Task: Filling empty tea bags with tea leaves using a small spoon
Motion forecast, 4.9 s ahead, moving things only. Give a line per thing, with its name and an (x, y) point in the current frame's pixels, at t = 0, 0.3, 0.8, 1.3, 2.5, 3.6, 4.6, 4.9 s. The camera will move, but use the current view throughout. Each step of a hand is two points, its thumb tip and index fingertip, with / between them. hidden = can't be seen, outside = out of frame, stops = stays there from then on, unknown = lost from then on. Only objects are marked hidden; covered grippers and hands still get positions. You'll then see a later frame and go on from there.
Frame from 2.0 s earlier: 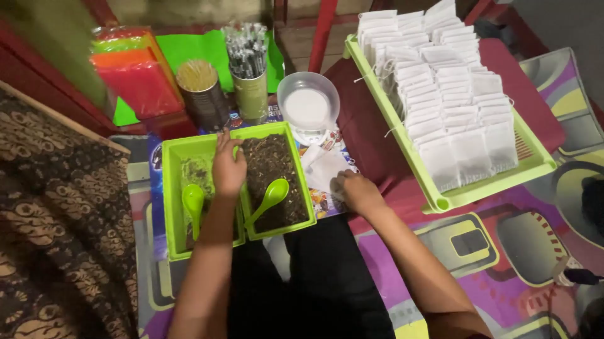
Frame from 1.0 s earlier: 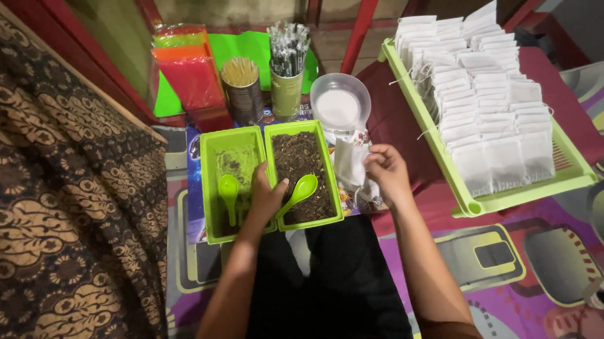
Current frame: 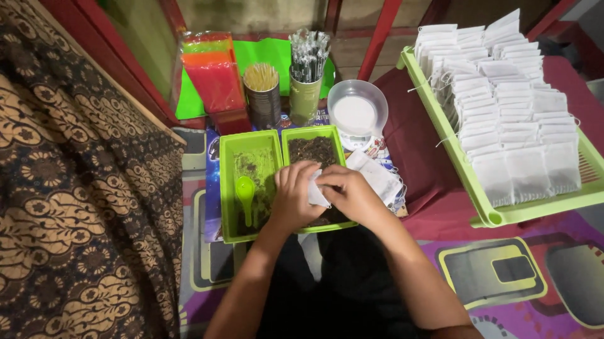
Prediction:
white drawstring tea bag: (318, 189) (317, 187) (313, 184) (281, 165) (300, 146) (301, 146) (304, 151) (302, 147)
small green plastic spoon: (311, 192) (311, 192) (311, 192) (311, 192) (320, 175) (329, 188) (328, 158) (332, 181)
left hand: (321, 200)/(320, 166) (323, 198)/(321, 166) (318, 195)/(312, 166) (306, 173)/(291, 154) (317, 151)/(310, 143) (319, 155)/(305, 133) (317, 160)/(311, 140) (316, 155)/(305, 138)
right hand: (323, 189)/(313, 186) (322, 198)/(318, 183) (318, 181)/(313, 160) (329, 177)/(317, 164) (322, 189)/(320, 189) (347, 190)/(339, 192) (337, 180)/(321, 177) (349, 183)/(339, 180)

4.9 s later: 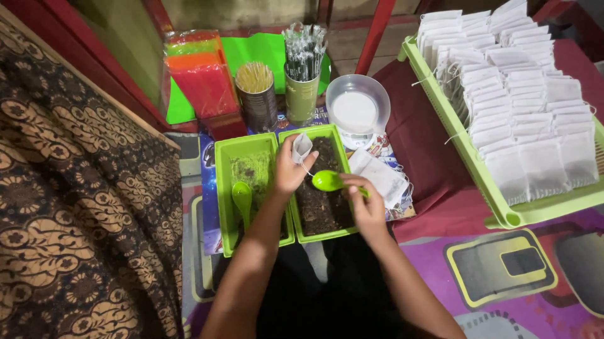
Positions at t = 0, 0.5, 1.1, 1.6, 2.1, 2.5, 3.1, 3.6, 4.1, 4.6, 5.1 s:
small green plastic spoon: (335, 183) (322, 201) (325, 205) (339, 193) (339, 155) (327, 151) (320, 207) (326, 208) (327, 204) (337, 195) (322, 209)
right hand: (353, 185)/(343, 183) (331, 202)/(325, 203) (332, 202)/(329, 203) (366, 183)/(355, 186) (366, 160)/(354, 156) (334, 177)/(325, 167) (329, 209)/(323, 207) (334, 202)/(330, 204) (340, 196)/(334, 198) (356, 187)/(350, 188) (329, 206)/(326, 205)

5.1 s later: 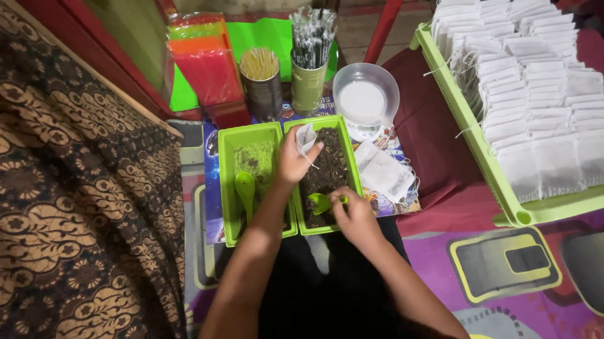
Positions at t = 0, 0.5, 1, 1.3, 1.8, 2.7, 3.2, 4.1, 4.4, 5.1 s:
white drawstring tea bag: (306, 139) (304, 140) (306, 143) (307, 147) (299, 143) (299, 141) (305, 147) (305, 144) (304, 151) (325, 139)
small green plastic spoon: (326, 202) (340, 190) (345, 145) (324, 147) (343, 162) (323, 184) (347, 171) (335, 149) (334, 179) (316, 192)
left hand: (321, 146)/(308, 129) (321, 146)/(309, 130) (322, 152)/(311, 134) (326, 151)/(315, 134) (300, 138)/(294, 128) (316, 146)/(304, 127) (321, 151)/(312, 139) (320, 151)/(309, 136) (297, 137)/(311, 132) (324, 152)/(315, 146)
right hand: (333, 199)/(330, 198) (363, 180)/(354, 183) (377, 143)/(365, 141) (326, 161)/(319, 151) (366, 167)/(356, 160) (337, 182)/(328, 180) (384, 162)/(367, 164) (345, 169)/(339, 158) (343, 182)/(341, 177) (333, 135)/(330, 138)

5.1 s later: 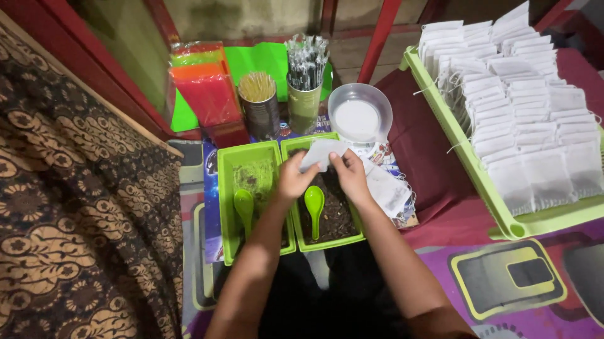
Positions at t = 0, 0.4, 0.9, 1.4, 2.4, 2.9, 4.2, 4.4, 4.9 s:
left hand: (322, 167)/(313, 161) (312, 156)/(311, 155) (315, 164)/(311, 150) (314, 162)/(311, 156) (320, 166)/(314, 153) (314, 163)/(310, 161) (318, 168)/(300, 150) stops
right hand: (330, 150)/(328, 153) (319, 160)/(321, 154) (326, 153)/(324, 148) (317, 160)/(319, 152) (320, 166)/(331, 148) (326, 158)/(329, 151) (318, 166)/(323, 151) stops

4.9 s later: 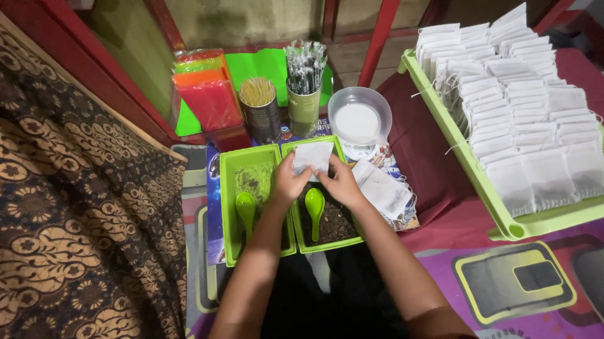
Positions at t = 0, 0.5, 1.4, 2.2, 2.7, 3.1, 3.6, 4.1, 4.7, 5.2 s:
white drawstring tea bag: (312, 159) (313, 160) (317, 153) stops
left hand: (319, 169)/(302, 152) (313, 167)/(307, 153) (312, 167)/(304, 154) (305, 169)/(302, 155) (308, 169)/(309, 162) (308, 168)/(309, 162) (308, 169)/(310, 162) (310, 166)/(309, 161) stops
right hand: (315, 171)/(316, 158) (319, 166)/(317, 156) (324, 163)/(328, 148) (323, 164)/(328, 147) (323, 164)/(326, 153) (324, 164)/(328, 154) (321, 163)/(322, 153) (323, 161)/(320, 158) (322, 165)/(319, 168) (321, 163)/(319, 163)

